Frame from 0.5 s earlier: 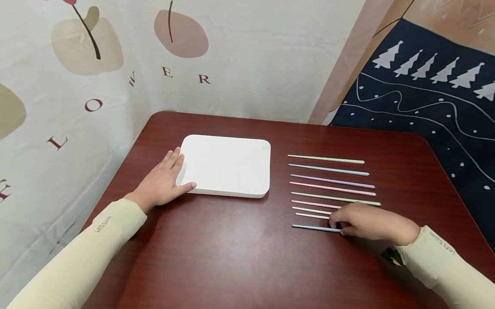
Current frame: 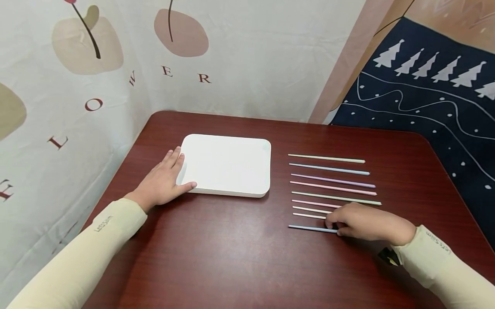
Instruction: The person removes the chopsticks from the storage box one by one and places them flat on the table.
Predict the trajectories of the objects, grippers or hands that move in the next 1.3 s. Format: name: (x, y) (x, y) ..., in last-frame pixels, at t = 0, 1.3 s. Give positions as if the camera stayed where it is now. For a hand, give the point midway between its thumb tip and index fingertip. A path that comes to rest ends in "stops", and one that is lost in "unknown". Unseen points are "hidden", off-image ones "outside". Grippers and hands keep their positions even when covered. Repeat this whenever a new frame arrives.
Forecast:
right hand: (328, 233) (339, 224)

